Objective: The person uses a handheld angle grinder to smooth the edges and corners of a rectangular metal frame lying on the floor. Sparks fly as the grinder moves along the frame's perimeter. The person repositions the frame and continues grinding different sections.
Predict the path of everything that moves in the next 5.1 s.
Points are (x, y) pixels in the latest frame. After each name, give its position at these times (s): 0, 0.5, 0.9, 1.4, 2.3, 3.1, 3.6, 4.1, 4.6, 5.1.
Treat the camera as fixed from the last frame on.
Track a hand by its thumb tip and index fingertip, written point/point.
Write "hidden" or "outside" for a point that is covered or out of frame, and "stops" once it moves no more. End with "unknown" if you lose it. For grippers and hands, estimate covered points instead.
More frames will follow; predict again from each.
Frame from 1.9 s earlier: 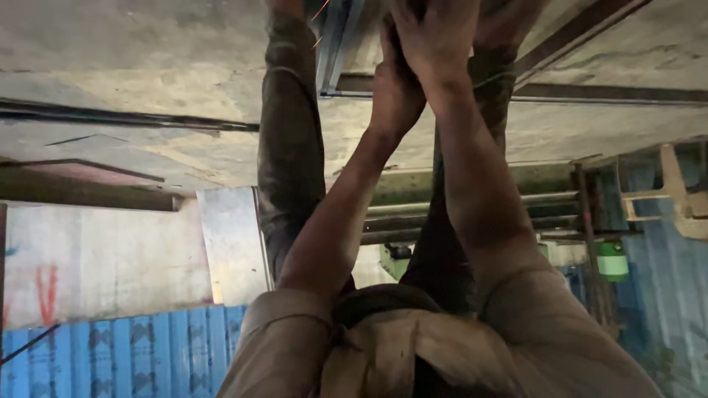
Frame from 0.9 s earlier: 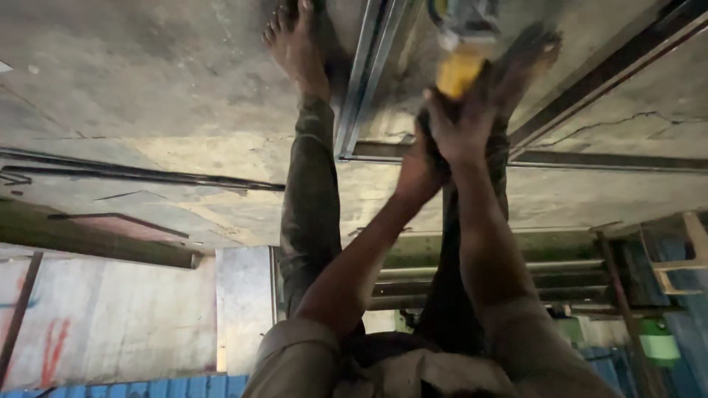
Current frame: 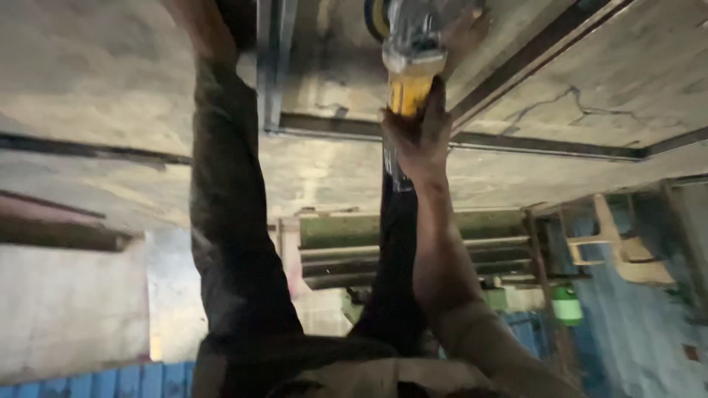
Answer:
yellow angle grinder: (412, 77) (408, 80) (406, 83) (402, 86) outside outside outside outside (364, 20) outside
right hand: (387, 111)/(427, 69) (398, 134)/(417, 112) (392, 121)/(400, 111) (385, 109)/(409, 77) (335, 40)/outside (320, 39)/outside (320, 22)/outside (318, 27)/outside (334, 62)/(377, 25) (377, 55)/outside

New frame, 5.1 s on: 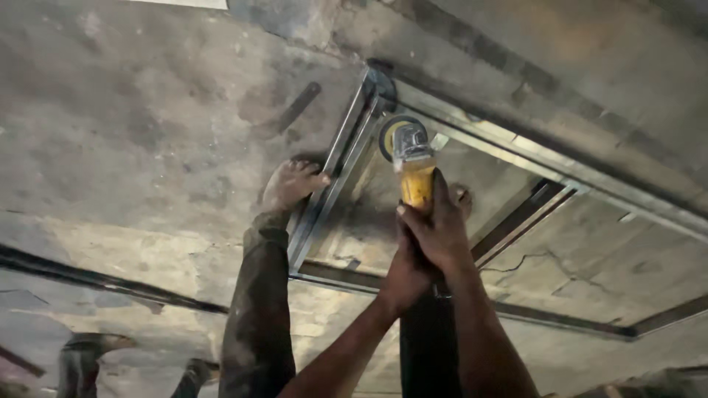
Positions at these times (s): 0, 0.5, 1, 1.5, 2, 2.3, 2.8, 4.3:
yellow angle grinder: (416, 172) (409, 135) (408, 132) (375, 166) (378, 144) (376, 133) (396, 153) (386, 149)
left hand: (448, 263)/(417, 210) (436, 236)/(394, 180) (439, 233)/(404, 183) (426, 247)/(422, 211) (429, 218)/(431, 208) (416, 218)/(415, 199) (431, 243)/(416, 195) (414, 224)/(398, 187)
right hand: (401, 208)/(435, 169) (401, 168)/(423, 137) (399, 167)/(416, 134) (386, 209)/(397, 143) (384, 183)/(395, 124) (380, 177)/(397, 124) (386, 193)/(409, 144) (365, 177)/(403, 139)

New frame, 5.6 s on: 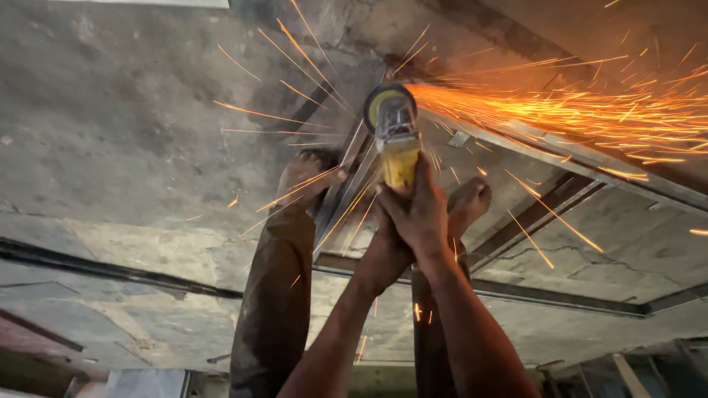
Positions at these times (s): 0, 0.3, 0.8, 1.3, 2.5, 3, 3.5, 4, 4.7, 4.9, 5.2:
yellow angle grinder: (398, 153) (403, 145) (407, 144) (458, 144) (444, 109) (365, 133) (370, 122) (412, 127) (425, 211) (375, 255) (339, 279)
left hand: (425, 237)/(405, 193) (430, 234)/(410, 189) (431, 232)/(406, 187) (455, 246)/(435, 189) (465, 230)/(424, 163) (409, 245)/(402, 192) (406, 234)/(405, 181) (437, 246)/(415, 184) (466, 302)/(425, 238) (445, 312)/(391, 270) (418, 319)/(372, 288)
right hand: (381, 186)/(417, 145) (382, 178)/(419, 140) (384, 179)/(422, 139) (425, 177)/(475, 144) (422, 138)/(434, 123) (362, 179)/(388, 111) (364, 168)/(393, 103) (390, 174)/(437, 123) (419, 285)/(449, 231) (374, 314)/(389, 263) (346, 313)/(351, 275)

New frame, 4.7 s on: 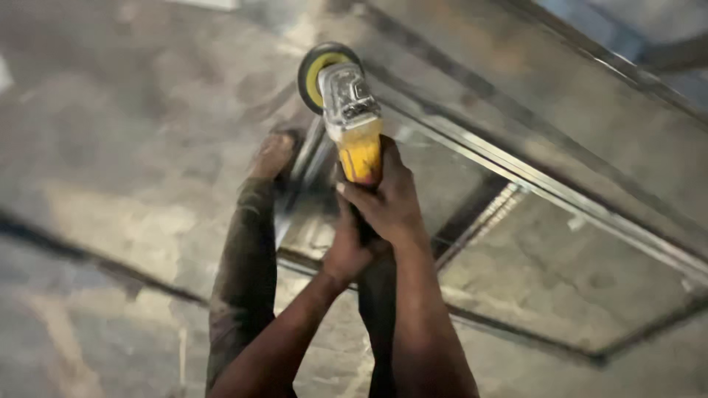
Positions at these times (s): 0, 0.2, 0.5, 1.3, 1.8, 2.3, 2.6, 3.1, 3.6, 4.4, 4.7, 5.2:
yellow angle grinder: (357, 138) (319, 187) (291, 242) (322, 272) (329, 264) (332, 261) (331, 261) (330, 259) (330, 266) (323, 262) (331, 260) (322, 256)
left hand: (393, 238)/(363, 183) (380, 261)/(336, 222) (360, 287)/(322, 262) (350, 299)/(340, 280) (359, 285)/(355, 269) (367, 282)/(362, 267) (370, 284)/(358, 269) (372, 285)/(361, 269) (365, 288)/(354, 273) (361, 287)/(351, 269) (368, 284)/(363, 266) (359, 282)/(354, 264)
right hand: (345, 185)/(370, 143) (310, 223)/(327, 182) (292, 269)/(302, 234) (329, 294)/(320, 269) (327, 288)/(326, 262) (328, 286)/(325, 264) (327, 286)/(325, 264) (326, 287)/(325, 266) (328, 289)/(325, 267) (323, 286)/(321, 267) (326, 285)/(324, 265) (324, 281)/(322, 260)

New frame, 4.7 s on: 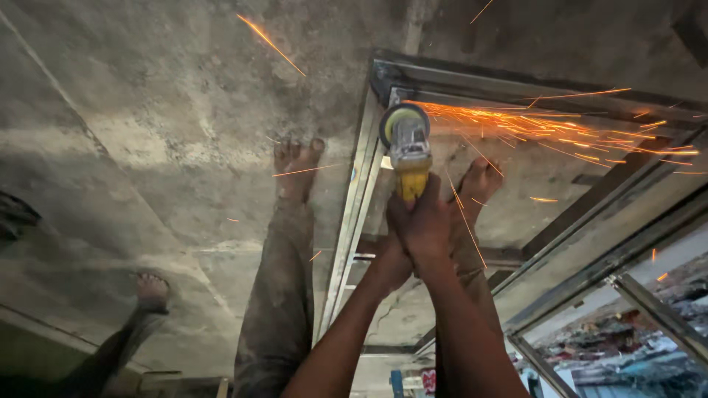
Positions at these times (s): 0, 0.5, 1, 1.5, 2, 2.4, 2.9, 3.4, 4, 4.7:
yellow angle grinder: (413, 170) (407, 152) (456, 138) (463, 131) (450, 139) (393, 163) (391, 150) (392, 174) (401, 158) (420, 173)
left hand: (428, 239)/(422, 210) (428, 230)/(409, 195) (484, 250)/(430, 173) (495, 245)/(431, 164) (484, 255)/(431, 179) (472, 255)/(452, 206) (462, 249)/(458, 209) (486, 257)/(488, 256) (501, 235)/(505, 224) (515, 266)/(517, 255)
right hand: (391, 193)/(419, 174) (389, 184)/(419, 163) (438, 178)/(481, 133) (444, 165)/(474, 126) (429, 185)/(472, 131) (405, 213)/(410, 145) (399, 203)/(403, 135) (412, 220)/(399, 160) (424, 198)/(413, 133) (434, 221)/(436, 152)

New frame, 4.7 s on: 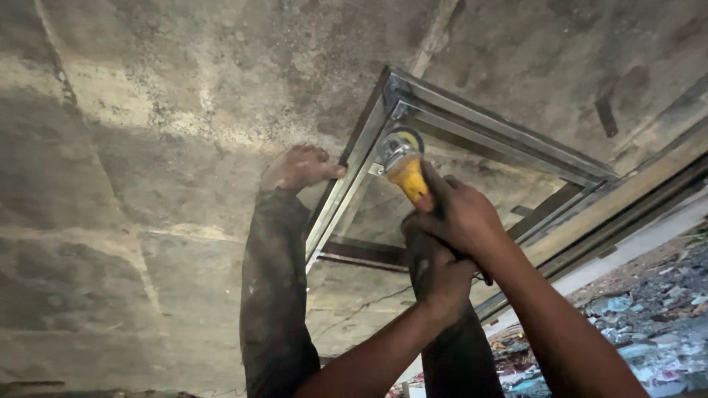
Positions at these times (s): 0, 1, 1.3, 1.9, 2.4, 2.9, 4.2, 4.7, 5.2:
yellow angle grinder: (409, 177) (404, 133) (401, 139) (388, 142) (403, 137) (392, 151) (391, 145) (447, 136) (444, 117)
left hand: (478, 266)/(480, 257) (428, 218)/(403, 182) (425, 217)/(409, 187) (422, 212)/(407, 184) (427, 218)/(404, 185) (419, 229)/(401, 196) (413, 221)/(399, 192) (453, 231)/(413, 169) (466, 219)/(417, 153)
right hand: (418, 219)/(427, 160) (385, 172)/(416, 144) (386, 173)/(416, 148) (380, 175)/(405, 147) (386, 173)/(414, 150) (382, 180)/(409, 154) (381, 177)/(409, 148) (425, 166)/(454, 137) (425, 151)/(445, 123)

